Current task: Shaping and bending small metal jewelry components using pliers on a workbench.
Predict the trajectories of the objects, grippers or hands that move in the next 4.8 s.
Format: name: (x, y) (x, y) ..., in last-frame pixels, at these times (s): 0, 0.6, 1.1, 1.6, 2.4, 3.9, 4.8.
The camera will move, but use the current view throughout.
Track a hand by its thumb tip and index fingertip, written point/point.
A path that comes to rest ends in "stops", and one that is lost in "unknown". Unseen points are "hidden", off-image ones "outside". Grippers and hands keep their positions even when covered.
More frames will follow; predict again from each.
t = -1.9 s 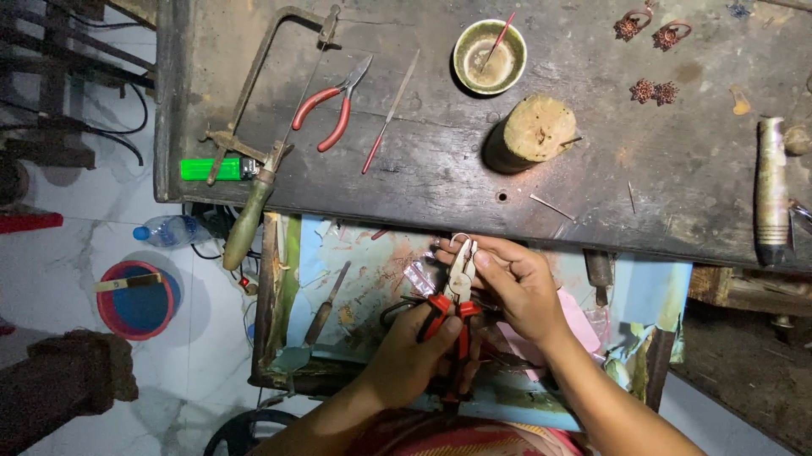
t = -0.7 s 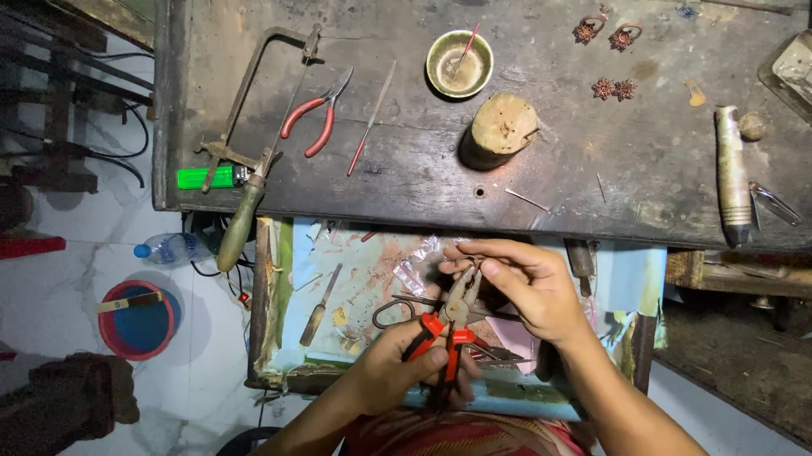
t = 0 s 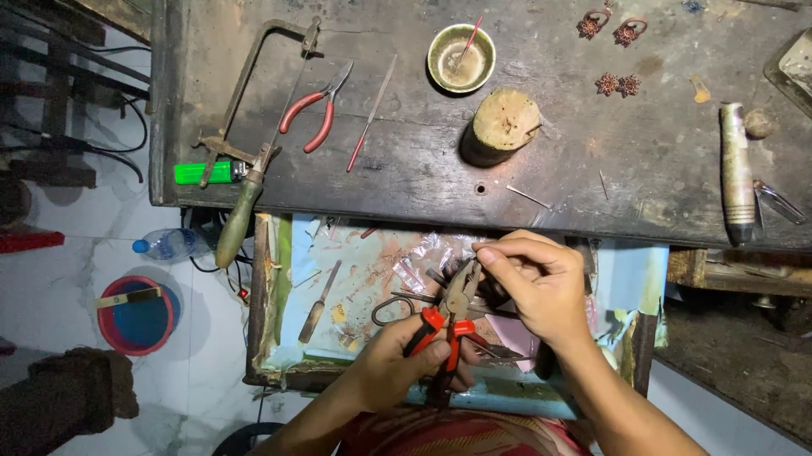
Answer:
large pliers with orange and black handles: (449, 322) (440, 311) (441, 311) (440, 308) (439, 307) (423, 293) (428, 294)
plain copper ring band: (481, 257) (468, 250) (470, 248) (468, 247) (466, 247) (452, 238) (449, 234)
left hand: (450, 343)/(471, 356) (442, 330)/(466, 339) (438, 331)/(447, 349) (439, 326)/(463, 345) (438, 322)/(460, 335) (424, 301)/(442, 332) (430, 308)/(455, 314)
right hand: (482, 255)/(479, 254) (493, 244)/(467, 235) (480, 246)/(468, 240) (478, 247)/(468, 239) (476, 246)/(464, 241) (449, 263)/(451, 236) (458, 233)/(445, 238)

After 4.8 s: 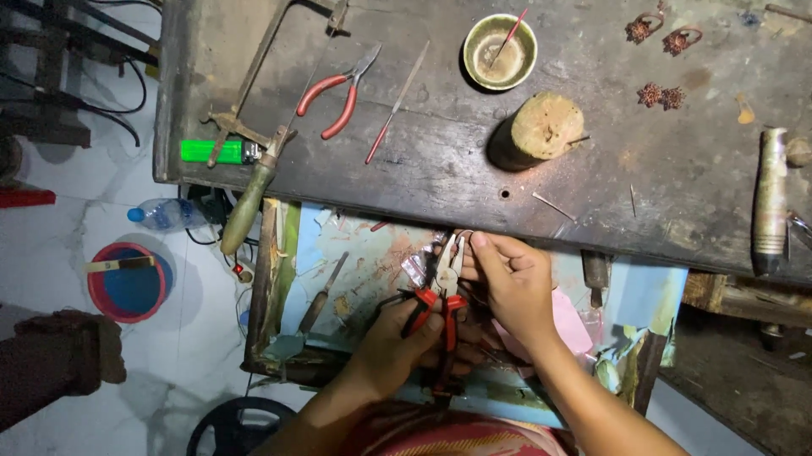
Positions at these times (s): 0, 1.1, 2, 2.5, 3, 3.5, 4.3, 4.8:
left hand: (444, 315)/(466, 321) (441, 310)/(458, 333) (441, 321)/(466, 318) (440, 314)/(453, 348) (442, 310)/(451, 348) (444, 319)/(463, 329) (441, 321)/(460, 334) (440, 310)/(458, 333)
right hand: (476, 238)/(461, 241) (478, 243)/(460, 236) (478, 237)/(457, 237) (475, 240)/(453, 236) (474, 240)/(464, 275) (476, 238)/(460, 242) (478, 240)/(461, 249) (475, 244)/(462, 239)

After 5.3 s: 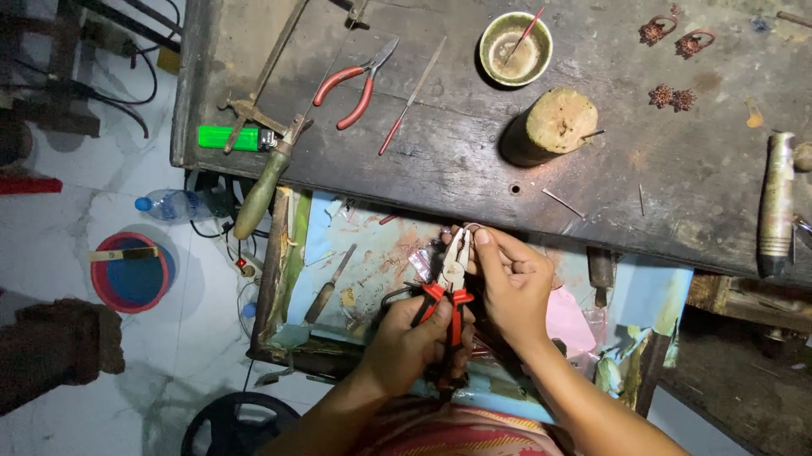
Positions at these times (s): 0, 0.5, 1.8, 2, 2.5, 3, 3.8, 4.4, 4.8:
large pliers with orange and black handles: (448, 293) (449, 293) (448, 293) (449, 292) (453, 293) (451, 295) (472, 334) stops
plain copper ring band: (473, 232) (474, 231) (473, 232) (474, 232) (476, 232) (473, 232) (505, 259) (528, 248) (522, 256)
left hand: (453, 302)/(470, 326) (453, 313)/(476, 319) (450, 299)/(467, 329) (451, 301)/(469, 326) (459, 303)/(480, 325) (457, 316)/(479, 320) (477, 365)/(502, 350) stops
right hand: (482, 236)/(467, 230) (487, 227)/(468, 233) (483, 233)/(467, 231) (483, 235)/(467, 231) (486, 232)/(468, 232) (485, 228)/(465, 231) (521, 260)/(496, 247) (526, 259)/(529, 262) (519, 263)/(529, 223)

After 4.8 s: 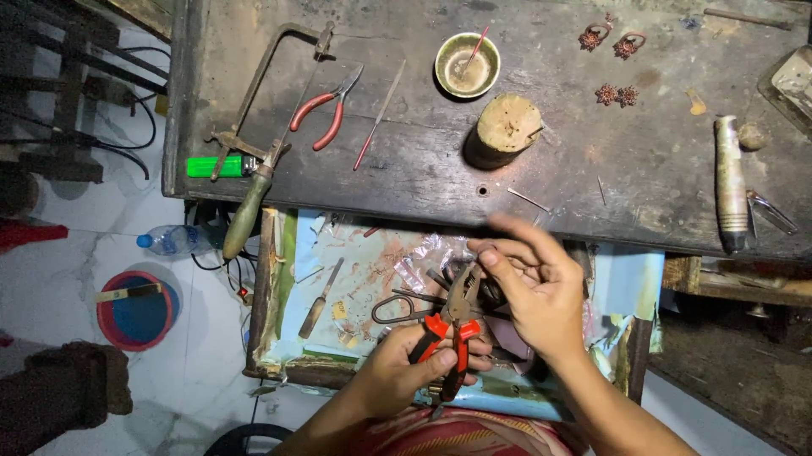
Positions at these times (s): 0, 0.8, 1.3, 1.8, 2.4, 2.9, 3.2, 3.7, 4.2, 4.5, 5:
large pliers with orange and black handles: (453, 326) (447, 322) (444, 317) (442, 311) (434, 300) (435, 293) stops
plain copper ring band: (487, 250) (475, 256) (473, 254) (469, 248) (459, 240) stops
left hand: (458, 354)/(484, 346) (450, 346)/(479, 340) (448, 340)/(475, 344) (443, 328)/(469, 333) (436, 311)/(455, 328) (438, 301)/(454, 332) (440, 300)/(455, 328) (440, 300)/(458, 326) (444, 311)/(466, 322) (445, 316)/(468, 318) (446, 312)/(470, 314)
right hand: (485, 256)/(492, 218) (489, 257)/(477, 244) (484, 253)/(474, 245) (481, 249)/(472, 240) (480, 238)/(458, 235) (466, 236)/(450, 236) stops

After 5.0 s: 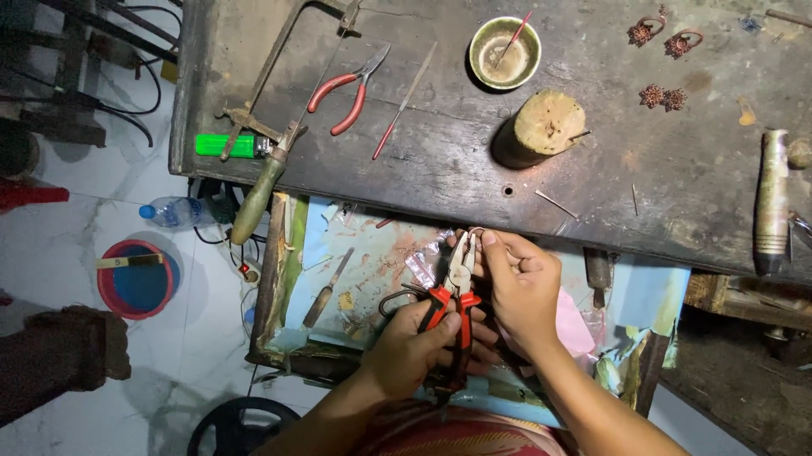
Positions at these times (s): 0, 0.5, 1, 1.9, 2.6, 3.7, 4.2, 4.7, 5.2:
large pliers with orange and black handles: (455, 296) (452, 295) (444, 292) (439, 288) (447, 295) (426, 320) (429, 333) stops
plain copper ring band: (477, 236) (477, 235) (471, 236) (468, 233) (468, 233) (543, 268) (551, 203) (536, 214) (555, 225)
small red-handled pointed pliers: (351, 87) (351, 87) (351, 87) (351, 87) (351, 87) (351, 87) (351, 87) (357, 106) (386, 132)
left hand: (461, 316)/(484, 319) (454, 305)/(473, 323) (445, 306)/(462, 328) (441, 300)/(459, 328) (453, 300)/(473, 324) (414, 345)/(414, 302) (392, 109)/(372, 98) (373, 94)/(358, 93) (362, 111)/(393, 104)
right hand: (488, 235)/(473, 237) (486, 237)/(471, 235) (483, 239)/(467, 239) (478, 236)/(463, 229) (476, 237)/(457, 230) (586, 275)/(530, 248) (568, 218)/(566, 233) (526, 228)/(540, 182) (539, 238)/(568, 199)

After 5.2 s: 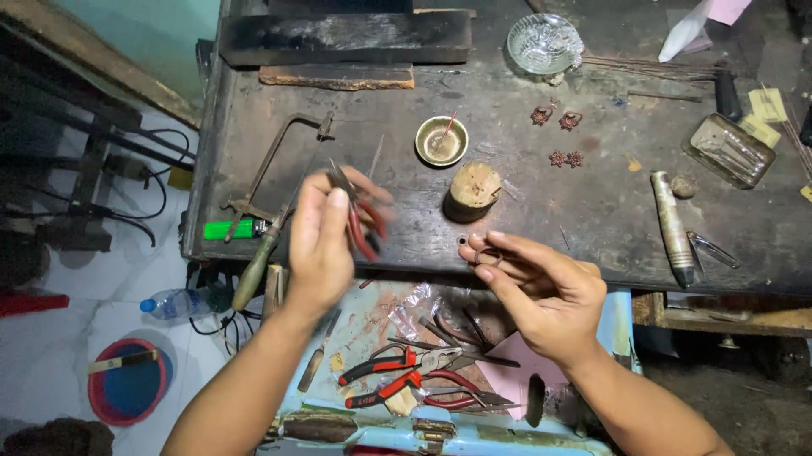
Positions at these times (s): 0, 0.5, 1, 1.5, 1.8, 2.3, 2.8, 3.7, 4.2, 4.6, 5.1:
plain copper ring band: (487, 258) (490, 259) (487, 259) (486, 259) (480, 267) (484, 285) (476, 284) (477, 288) (527, 228) (526, 226) (519, 240)
small red-handled pointed pliers: (355, 205) (435, 274) (440, 283) (443, 286) (448, 284) (444, 294) (443, 299) (444, 303) (444, 280) (423, 249) (428, 254)
left hand: (334, 192)/(357, 185) (448, 274)/(472, 269) (459, 280)/(480, 278) (458, 284)/(478, 281) (460, 288)/(475, 287) (457, 301)/(472, 288) (458, 304)/(469, 299) (459, 308)/(468, 309) (450, 281)/(475, 273) (429, 245)/(443, 245) (435, 250)/(450, 247)
right hand: (479, 270)/(491, 237) (492, 275)/(503, 221) (489, 276)/(498, 226) (488, 275)/(495, 236) (474, 283)/(485, 265) (470, 301)/(503, 258) (471, 293)/(483, 270) (472, 298)/(489, 272) (517, 239)/(533, 210) (529, 245)/(541, 203) (523, 250)/(528, 227)

